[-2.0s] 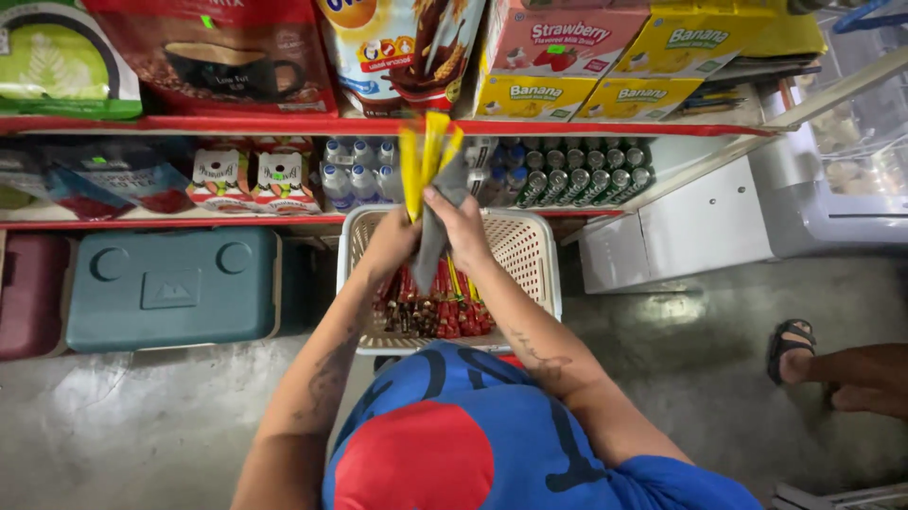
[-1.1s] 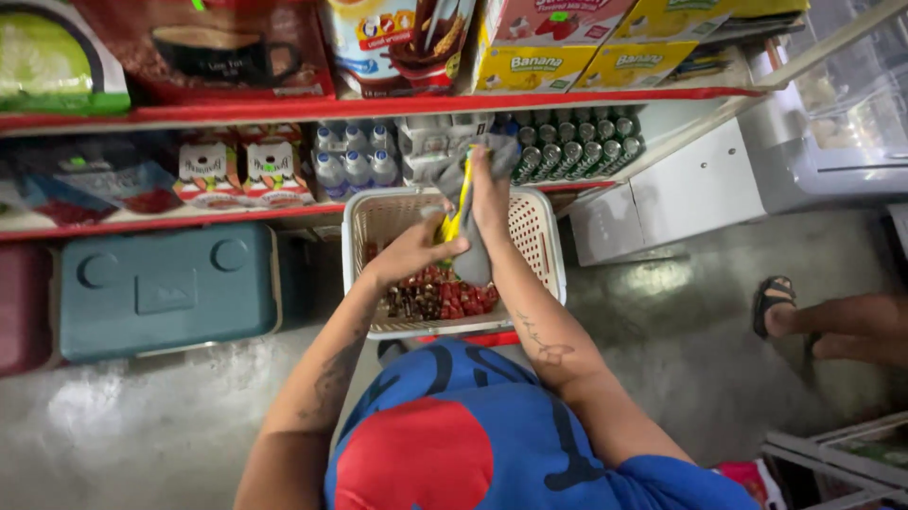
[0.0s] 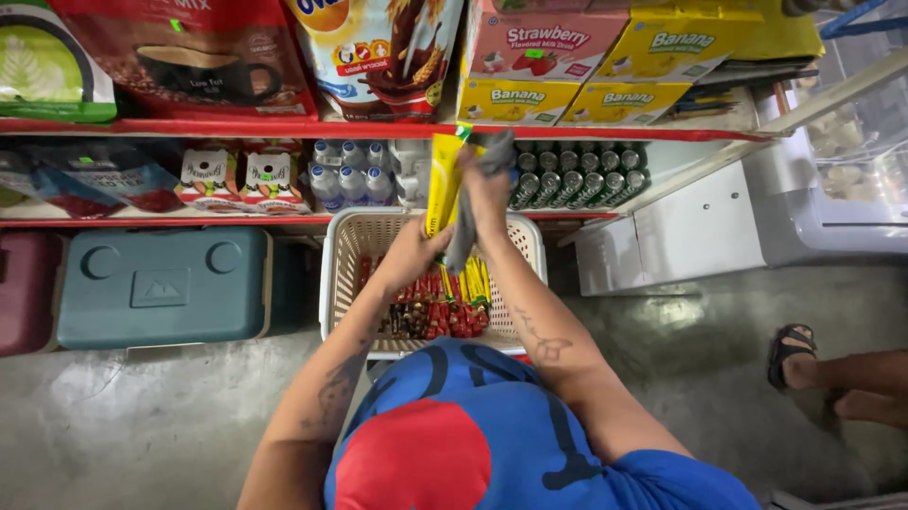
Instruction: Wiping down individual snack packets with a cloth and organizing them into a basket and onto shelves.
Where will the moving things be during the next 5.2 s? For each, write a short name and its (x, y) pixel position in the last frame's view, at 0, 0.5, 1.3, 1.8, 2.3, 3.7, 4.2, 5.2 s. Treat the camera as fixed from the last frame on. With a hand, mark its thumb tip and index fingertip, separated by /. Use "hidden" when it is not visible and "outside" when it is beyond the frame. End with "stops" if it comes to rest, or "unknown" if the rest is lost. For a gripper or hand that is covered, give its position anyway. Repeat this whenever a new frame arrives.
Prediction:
grey cloth: (470, 205) (448, 199) (426, 167) (425, 159) (418, 201) (438, 149) (426, 256) (482, 213)
bunch of yellow stick packets: (444, 181) (416, 161) (452, 189) (448, 180) (450, 189) (380, 172) (389, 180) (519, 137)
left hand: (455, 236)/(448, 239) (438, 202)/(435, 218) (453, 220)/(448, 239) (446, 212)/(442, 226) (435, 233)/(422, 245) (403, 159)/(409, 145) (371, 142)/(379, 134) (541, 150)/(546, 99)
right hand: (445, 153)/(464, 161) (462, 180)/(435, 174) (452, 156)/(465, 149) (463, 157)/(459, 162) (435, 197)/(440, 183) (376, 198)/(378, 136) (423, 213)/(420, 188) (481, 164)/(495, 141)

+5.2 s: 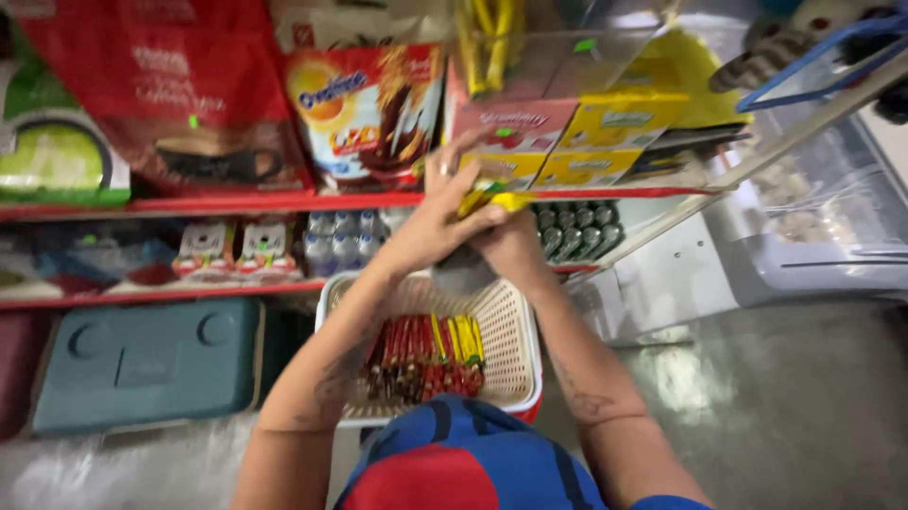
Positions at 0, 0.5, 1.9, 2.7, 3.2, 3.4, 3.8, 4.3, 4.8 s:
grey cloth: (463, 268) (524, 54) hidden (485, 427) (490, 400) (494, 397) (482, 411) (442, 343) (496, 287)
bunch of yellow stick packets: (490, 200) outside hidden hidden hidden hidden hidden hidden hidden
bunch of yellow stick packets: hidden hidden hidden (460, 342) (460, 342) (464, 333) (451, 340) (371, 324) (388, 297)
left hand: (507, 211)/(508, 169) outside (527, 156)/(511, 102) (486, 413)/(475, 399) (472, 367)/(474, 376) (474, 360)/(475, 376) (483, 369)/(468, 380) (413, 328)/(422, 339) (426, 263)/(435, 286)
right hand: (459, 224)/(470, 203) (538, 1)/outside unknown

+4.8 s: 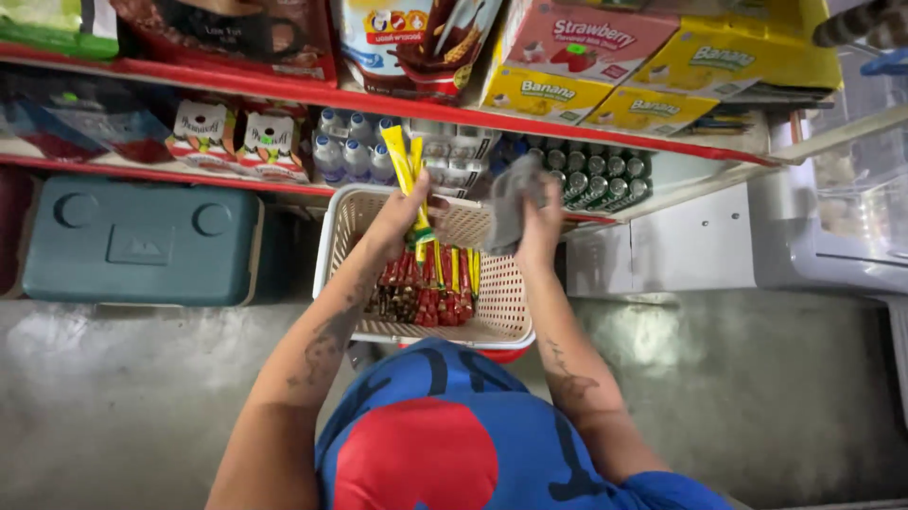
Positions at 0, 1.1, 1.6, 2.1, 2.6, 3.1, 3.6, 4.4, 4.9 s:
grey cloth: (511, 201) (539, 155) (539, 182) (505, 166) (482, 237) (510, 218) (498, 219) (534, 150) (515, 108)
bunch of yellow stick packets: (409, 181) (496, 199) (537, 200) (521, 235) (534, 186) (531, 200) (507, 216) (491, 174) (491, 178)
left hand: (443, 163)/(447, 191) (496, 207)/(493, 180) (505, 222)/(499, 239) (489, 231)/(483, 237) (495, 226)/(485, 239) (497, 224)/(486, 237) (502, 177)/(492, 161) (488, 133)/(484, 131) (474, 141)/(481, 135)
right hand: (515, 192)/(526, 167) (544, 146)/(575, 121) (537, 140)/(548, 135) (481, 182)/(490, 155) (475, 179)/(482, 185) (477, 171)/(486, 171) (462, 197)/(472, 186) (521, 128)/(535, 120) (481, 144)/(514, 111)

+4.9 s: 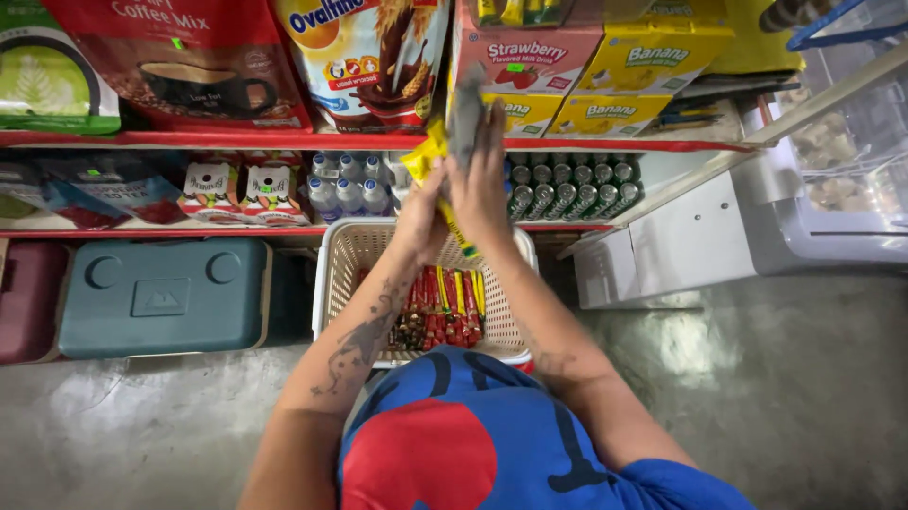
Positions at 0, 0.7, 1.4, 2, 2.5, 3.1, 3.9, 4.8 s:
grey cloth: (467, 120) (432, 169) outside outside outside outside outside outside
bunch of yellow stick packets: (437, 181) (400, 139) outside outside outside outside outside outside
left hand: (437, 157)/(446, 151) (405, 125)/(416, 127) outside outside outside outside outside outside
right hand: (440, 158)/(468, 123) (428, 206)/(431, 175) outside outside outside outside outside outside

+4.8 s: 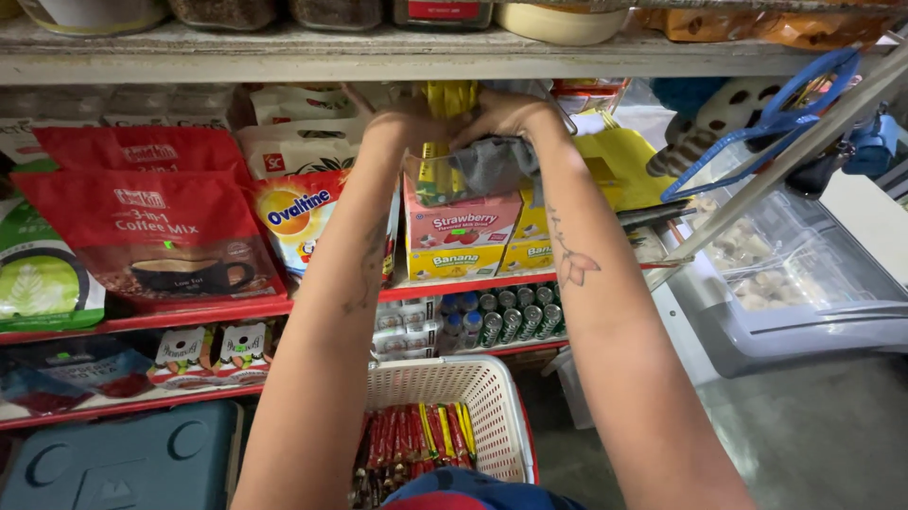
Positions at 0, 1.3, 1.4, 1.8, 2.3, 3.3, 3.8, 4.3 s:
grey cloth: (492, 163) (489, 162) (490, 160) (474, 159) (474, 164) (484, 161) stops
left hand: (465, 112)/(436, 118) (463, 112)/(442, 95) (470, 97)/(447, 85) (467, 78)/(455, 77) (467, 81)/(460, 77) (445, 98)/(437, 108) (456, 97)/(434, 79) (443, 134)/(437, 101)
right hand: (457, 151)/(454, 126) (457, 138)/(463, 109) (458, 130)/(463, 104) (445, 127)/(456, 97) (441, 132)/(456, 96) (456, 135)/(460, 103) (455, 127)/(464, 94) (452, 131)/(479, 92)

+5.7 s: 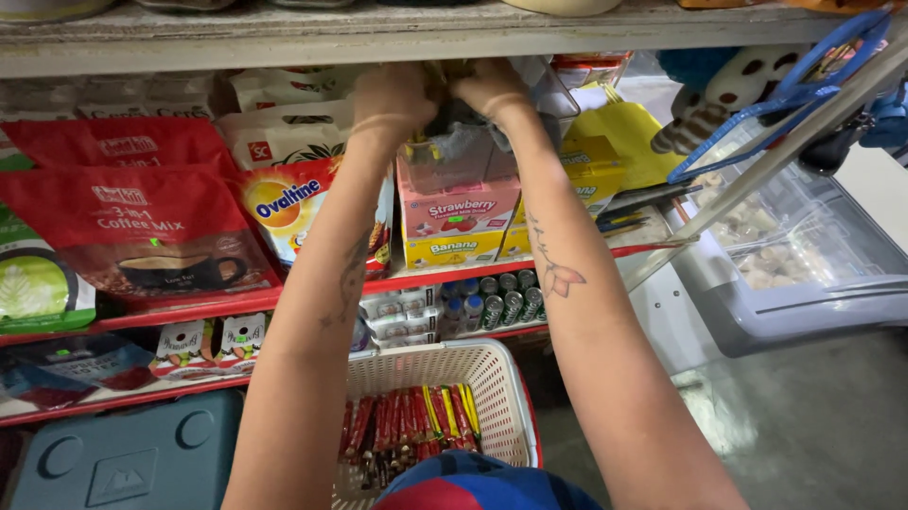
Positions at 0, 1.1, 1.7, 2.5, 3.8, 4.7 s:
grey cloth: (465, 139) (463, 149) (463, 152) (462, 161) (454, 144) (464, 142)
bunch of yellow stick packets: (433, 92) (437, 101) (417, 106) (428, 117) (414, 92) (421, 99)
left hand: (427, 97)/(407, 87) (440, 92)/(439, 83) (387, 70)/(369, 74) (415, 78)/(394, 70) (434, 132)/(430, 117) (436, 103)/(396, 49)
right hand: (450, 93)/(463, 75) (441, 94)/(459, 95) (442, 114)/(450, 101) (445, 127)/(437, 112) (440, 96)/(444, 83) (446, 92)/(469, 51)

